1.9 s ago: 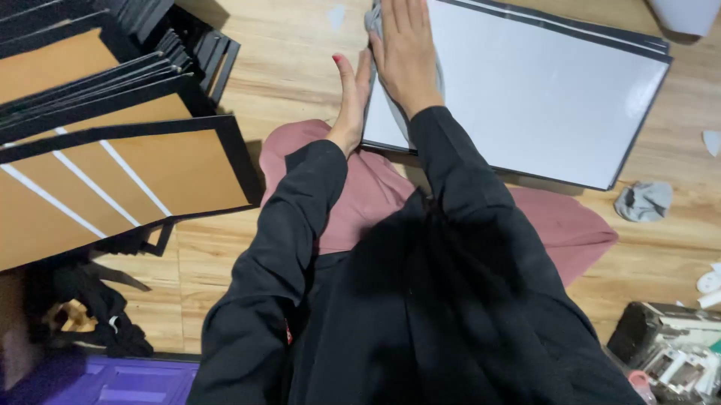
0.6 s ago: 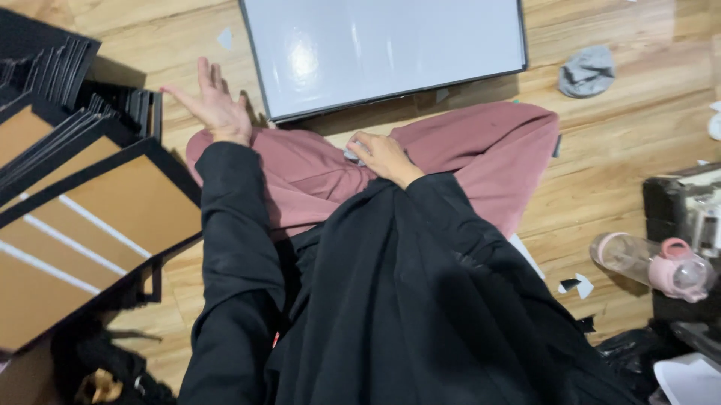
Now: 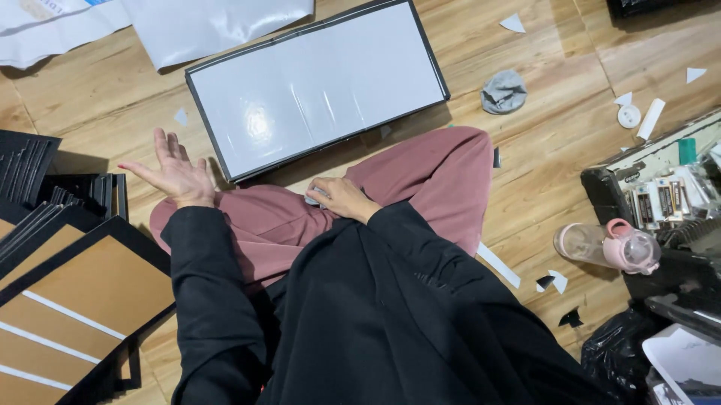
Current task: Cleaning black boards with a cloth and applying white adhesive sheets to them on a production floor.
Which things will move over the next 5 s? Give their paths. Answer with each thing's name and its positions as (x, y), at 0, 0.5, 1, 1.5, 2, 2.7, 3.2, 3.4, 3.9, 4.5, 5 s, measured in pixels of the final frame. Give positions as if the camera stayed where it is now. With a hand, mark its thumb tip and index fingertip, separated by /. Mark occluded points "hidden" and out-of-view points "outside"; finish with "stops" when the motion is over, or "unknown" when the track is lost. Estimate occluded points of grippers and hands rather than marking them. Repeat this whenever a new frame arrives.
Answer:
grey wiping cloth: (315, 198) (317, 196) (360, 106) (354, 59) (272, 78) (412, 65) (417, 17) (387, 41) (304, 107) (351, 121) (347, 110)
left hand: (124, 167)/(158, 127) (170, 137)/(169, 115) (325, 99)/(310, 68) (309, 107)/(281, 73) (221, 100)/(193, 75) (225, 108)/(193, 84) (221, 103)/(192, 78) (223, 106)/(194, 81) (239, 106)/(223, 78) stops
right hand: (309, 192)/(312, 194) (306, 200)/(310, 193) (343, 105)/(340, 83) (336, 57)/(334, 31) (245, 91)/(236, 63) (417, 67)/(383, 25) (398, 13)/outside (427, 0)/(424, 7) (282, 121)/(274, 94) (334, 133)/(331, 110) (345, 129)/(327, 106)

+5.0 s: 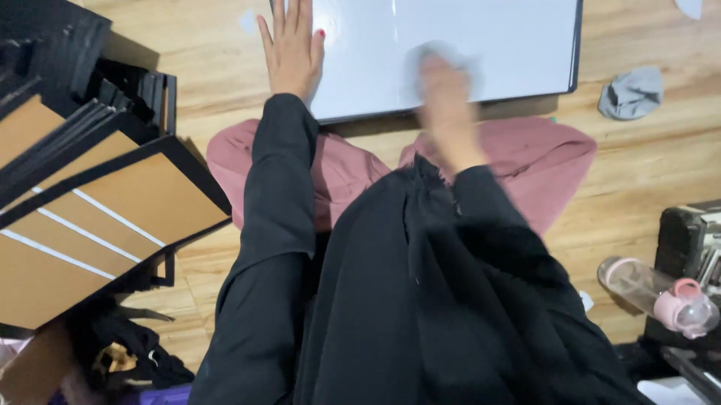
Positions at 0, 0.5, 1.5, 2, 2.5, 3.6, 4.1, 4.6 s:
grey wiping cloth: (445, 72) (395, 33) (428, 5) hidden hidden (444, 129) stops
black-edged brown board with white stripes: (96, 231) (96, 231) (96, 231) (96, 231) (96, 231) (59, 258) (19, 272) (438, 28)
left hand: (317, 30)/outside (324, 28)/(312, 7) (316, 23)/outside (314, 18)/outside (312, 22)/outside (188, 181)/(150, 141) (174, 160)/(147, 150) (294, 28)/outside
right hand: (434, 93)/(424, 60) (340, 51)/(347, 16) (371, 17)/outside unknown

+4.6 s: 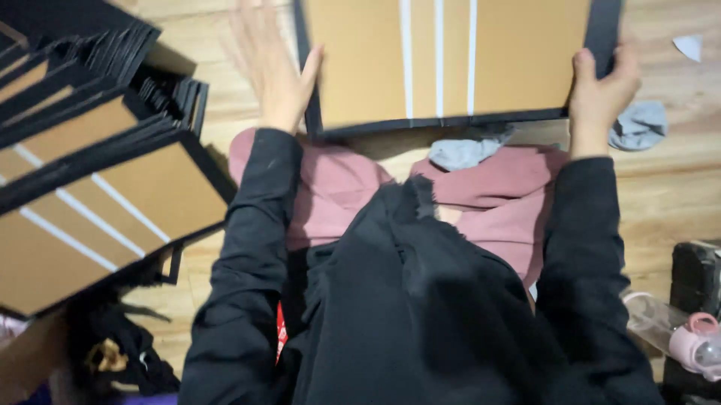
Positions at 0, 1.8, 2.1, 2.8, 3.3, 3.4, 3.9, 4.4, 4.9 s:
black-edged brown board with white stripes: (451, 51) (441, 39) stops
white adhesive sheet: hidden outside (447, 48) (435, 88) (441, 51) (440, 52) (441, 51) (435, 54) (440, 60)
right hand: (580, 58)/(604, 43) outside outside (582, 40)/(584, 43) (575, 6)/(583, 10) (574, 9)/(585, 14) (575, 7)/(585, 12) (568, 7)/(580, 12) (569, 10)/(584, 13)

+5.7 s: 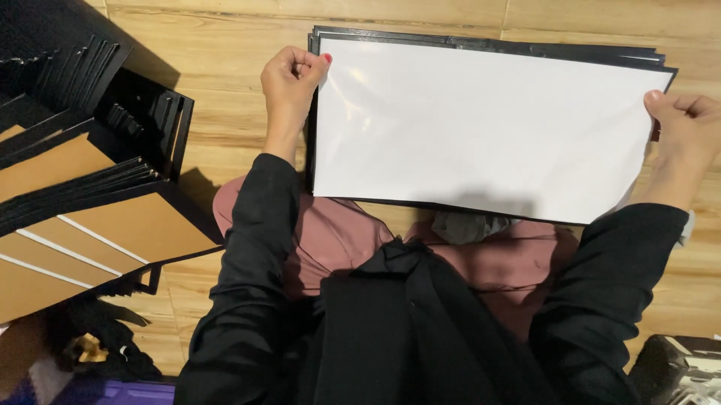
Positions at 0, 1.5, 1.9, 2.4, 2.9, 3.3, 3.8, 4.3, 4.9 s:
left hand: (323, 58)/(315, 71) (324, 59)/(316, 69) (348, 29)/outside (471, 95)/(466, 49) (386, 114)/(367, 76) (331, 125)/(298, 98) (514, 130)/(503, 66) (341, 83)/(300, 49) (434, 154)/(418, 81)
right hand: (649, 92)/(664, 109) (646, 94)/(662, 106) (717, 91)/(710, 88) (536, 69)/(597, 52) (585, 121)/(644, 126) (612, 171)/(657, 180) (538, 73)/(588, 36) (658, 113)/(714, 101) (523, 136)/(563, 82)

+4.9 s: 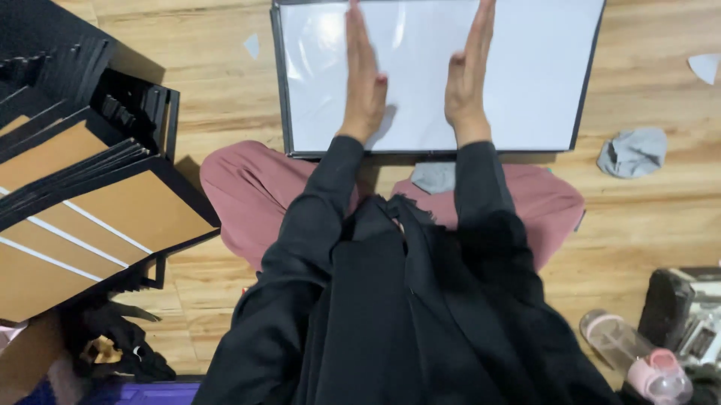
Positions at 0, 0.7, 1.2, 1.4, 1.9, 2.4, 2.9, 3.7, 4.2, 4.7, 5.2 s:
black-edged brown board with white stripes: (436, 70) (437, 76) (465, 86) (463, 90) (418, 73) (414, 83) stops
white adhesive sheet: (436, 70) (437, 76) (464, 84) (462, 89) (417, 71) (419, 73) (417, 80) stops
left hand: (381, 82)/(356, 18) (273, 76)/(224, 68) (421, 83)/(413, 40) (415, 78)/(405, 39) (362, 59)/(342, 20) (417, 132)/(427, 94) (410, 128)/(411, 123) (443, 119)/(445, 130) (447, 135)/(446, 132) (452, 126)/(469, 110) (442, 108)/(464, 113)
right hand: (464, 58)/(490, 3) (592, 84)/(622, 58) (452, 90)/(495, 47) (544, 106)/(588, 97) (562, 89)/(582, 78) (518, 105)/(526, 87) (480, 129)/(484, 132) (477, 136)/(484, 122) (484, 131)/(482, 130) (485, 135)/(483, 136) (568, 121)/(576, 123)

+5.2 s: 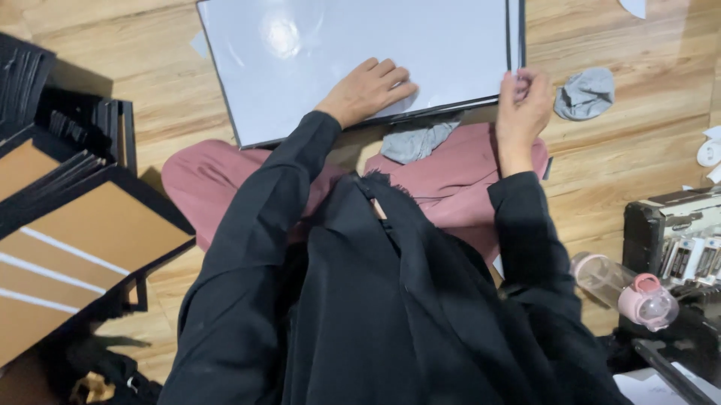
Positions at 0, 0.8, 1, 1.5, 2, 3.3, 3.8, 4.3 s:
white adhesive sheet: (360, 56) (364, 63) (361, 64) (361, 62) (359, 62) (311, 52) (315, 43) (271, 62)
left hand: (392, 80)/(413, 81) (376, 107)/(379, 38) (375, 116)/(382, 43) (372, 130)/(388, 53) (416, 88)/(430, 44) (395, 76)/(395, 53) (289, 48)/(319, 39) (198, 61)/(192, 58)
right hand: (511, 75)/(519, 75) (512, 76)/(517, 79) (507, 79)/(513, 80) (504, 82)/(513, 81) (514, 80)/(512, 83) (368, 75)/(368, 86) (302, 97)/(306, 89) (241, 143)/(237, 118)

